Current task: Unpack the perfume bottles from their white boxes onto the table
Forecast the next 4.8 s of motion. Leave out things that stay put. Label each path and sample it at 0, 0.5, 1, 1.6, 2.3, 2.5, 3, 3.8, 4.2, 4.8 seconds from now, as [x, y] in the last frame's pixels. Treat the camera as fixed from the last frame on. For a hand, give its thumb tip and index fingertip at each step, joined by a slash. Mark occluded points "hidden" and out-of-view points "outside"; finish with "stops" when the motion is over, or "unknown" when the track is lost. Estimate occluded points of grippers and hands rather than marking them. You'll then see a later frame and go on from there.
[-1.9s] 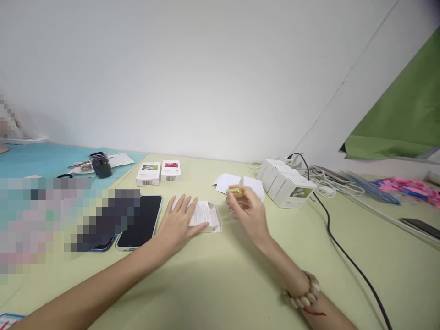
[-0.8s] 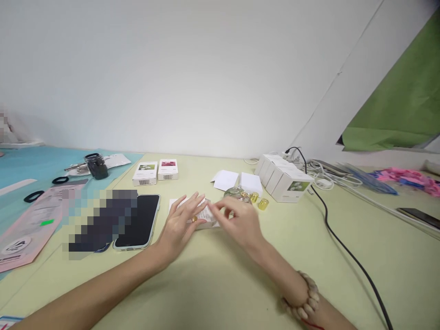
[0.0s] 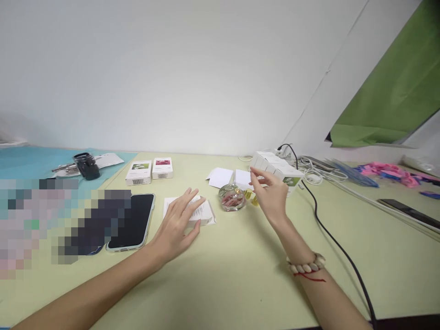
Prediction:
white perfume box with red picture: [195, 211] [193, 210] [194, 211] [192, 210] [194, 214] [194, 212] [192, 202] stops
pink glass perfume bottle: hidden hidden hidden hidden hidden hidden [217, 192] [215, 212] [221, 218] [226, 214]
left hand: [195, 220]/[206, 202] [195, 221]/[206, 204] [196, 221]/[204, 204] [201, 226]/[191, 197] [205, 234]/[197, 199] [204, 230]/[195, 198] [197, 215]/[188, 190] [188, 214]/[184, 196] stops
right hand: [256, 176]/[250, 170] [252, 195]/[248, 191] [252, 205]/[248, 200] [251, 180]/[246, 175] [208, 212]/[202, 209] [210, 207]/[203, 205] [229, 186]/[224, 183] [220, 201]/[215, 200] [222, 212]/[222, 206] [217, 228]/[221, 213]

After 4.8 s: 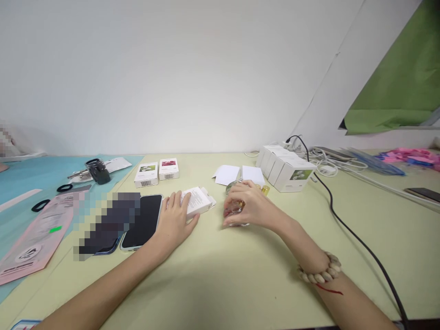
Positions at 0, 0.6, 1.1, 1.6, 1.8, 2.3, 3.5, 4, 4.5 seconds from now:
white perfume box with red picture: [196, 201] [196, 201] [195, 201] [198, 198] [200, 199] [203, 200] [185, 188] [195, 174] [196, 170]
pink glass perfume bottle: [234, 211] [240, 208] [241, 202] [238, 197] [239, 198] hidden [244, 201] stops
white perfume box with green picture: [296, 177] [296, 177] [296, 177] [296, 177] [296, 177] [296, 177] [296, 177] [307, 171] [297, 176]
left hand: [195, 213]/[192, 196] [195, 213]/[192, 196] [196, 214]/[191, 196] [195, 211]/[191, 186] [197, 215]/[186, 183] [196, 215]/[193, 187] [183, 184]/[192, 185] [196, 175]/[195, 176] [195, 165]/[190, 162]
right hand: [226, 226]/[229, 211] [234, 221]/[226, 182] [241, 215]/[237, 173] [236, 212]/[233, 173] [231, 200]/[231, 173] [225, 192]/[228, 193] [259, 182]/[249, 176] [281, 174]/[292, 159] [281, 178]/[318, 167]

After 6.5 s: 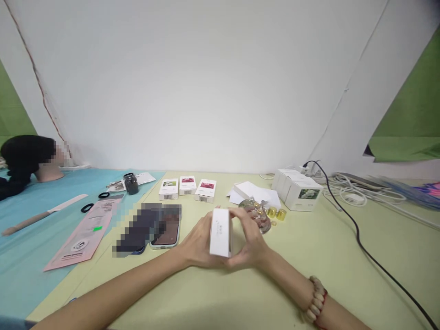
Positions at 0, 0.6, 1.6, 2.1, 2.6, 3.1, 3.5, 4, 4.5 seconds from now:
white perfume box with green picture: [220, 233] [214, 227] [214, 228] [215, 228] [210, 219] [211, 221] [210, 217] [212, 223] [212, 223]
right hand: [225, 252]/[230, 210] [227, 239]/[218, 228] [223, 239]/[219, 214] [226, 238]/[221, 216] [233, 224]/[221, 217] [224, 233]/[222, 227] [235, 224]/[224, 219] [225, 229]/[223, 222] [226, 226]/[226, 221]

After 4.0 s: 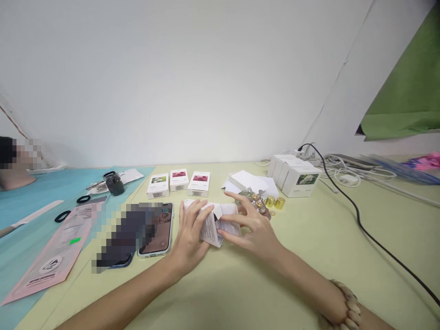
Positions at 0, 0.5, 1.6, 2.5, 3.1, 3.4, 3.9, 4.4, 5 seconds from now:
white perfume box with green picture: [207, 225] [207, 225] [196, 215] [184, 206] [174, 201] [174, 196] stops
folded white cardboard insert: hidden hidden [217, 218] [219, 212] [217, 225] [220, 223] [228, 230] [236, 247] [214, 239]
left hand: [207, 232]/[214, 208] [205, 233]/[215, 208] [197, 226]/[210, 200] [181, 217]/[199, 192] [171, 210]/[194, 189] [189, 222]/[207, 200] [209, 235]/[218, 225] [203, 254]/[218, 246] [175, 219]/[183, 208]
right hand: [223, 229]/[220, 222] [224, 227]/[223, 221] [227, 221]/[223, 211] [239, 210]/[232, 202] [242, 205]/[237, 201] [240, 208]/[233, 201] [240, 206]/[235, 200] [244, 200]/[238, 198] [242, 205]/[233, 194]

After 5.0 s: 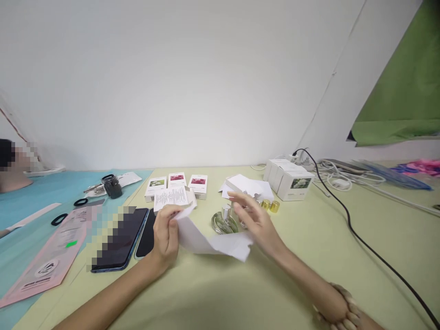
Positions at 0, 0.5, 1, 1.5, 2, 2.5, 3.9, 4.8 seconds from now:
white perfume box with green picture: [171, 199] [171, 199] [173, 198] [173, 195] [181, 207] [189, 207] [192, 200] [192, 200]
green glass perfume bottle: [224, 223] [224, 223] [224, 223] [224, 223] [224, 223] [221, 225] [214, 237] [216, 241]
folded white cardboard insert: [210, 241] [209, 238] [262, 168] [249, 180] stops
silver bottle cap: [226, 212] [226, 212] [226, 212] [226, 212] [226, 212] [225, 212] [218, 224] [248, 196]
left hand: [172, 221]/[180, 210] [178, 223]/[187, 208] [183, 213]/[183, 214] [184, 217]/[186, 206] [185, 220]/[184, 205] [186, 221]/[195, 211] [216, 243]/[217, 225] [216, 243]/[217, 229]
right hand: [237, 207]/[228, 197] [227, 229]/[233, 226] [265, 188]/[262, 183] [268, 191]/[266, 180] [236, 214]/[231, 201] [227, 228]/[221, 204] [222, 226]/[214, 220] [248, 197]/[243, 190]

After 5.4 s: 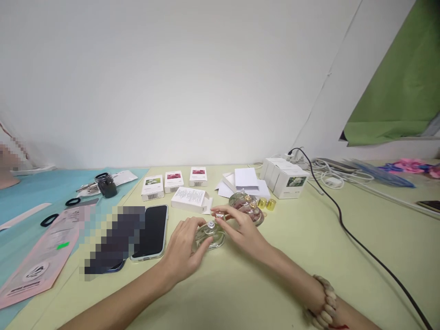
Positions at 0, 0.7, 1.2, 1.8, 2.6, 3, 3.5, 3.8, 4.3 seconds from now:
green glass perfume bottle: [210, 236] [205, 227] [201, 225] [207, 232] [200, 222] [200, 222] [199, 222] [201, 220] [249, 242]
silver bottle cap: [220, 216] [237, 201] [282, 191] [282, 196] [281, 202] [284, 204] [279, 203] [276, 204] hidden
left hand: [208, 238]/[207, 227] [201, 230]/[210, 213] [202, 231]/[196, 205] [209, 236]/[207, 219] [199, 229]/[198, 212] [199, 229]/[198, 212] [200, 227]/[198, 211] [201, 225]/[200, 212] [243, 251]/[242, 231]
right hand: [220, 219]/[211, 211] [238, 205]/[235, 195] [283, 196]/[282, 179] [262, 187]/[258, 180] [280, 193]/[276, 192] [284, 201]/[282, 194] [278, 205]/[274, 194] [277, 198]/[274, 197] [276, 188]/[272, 186]

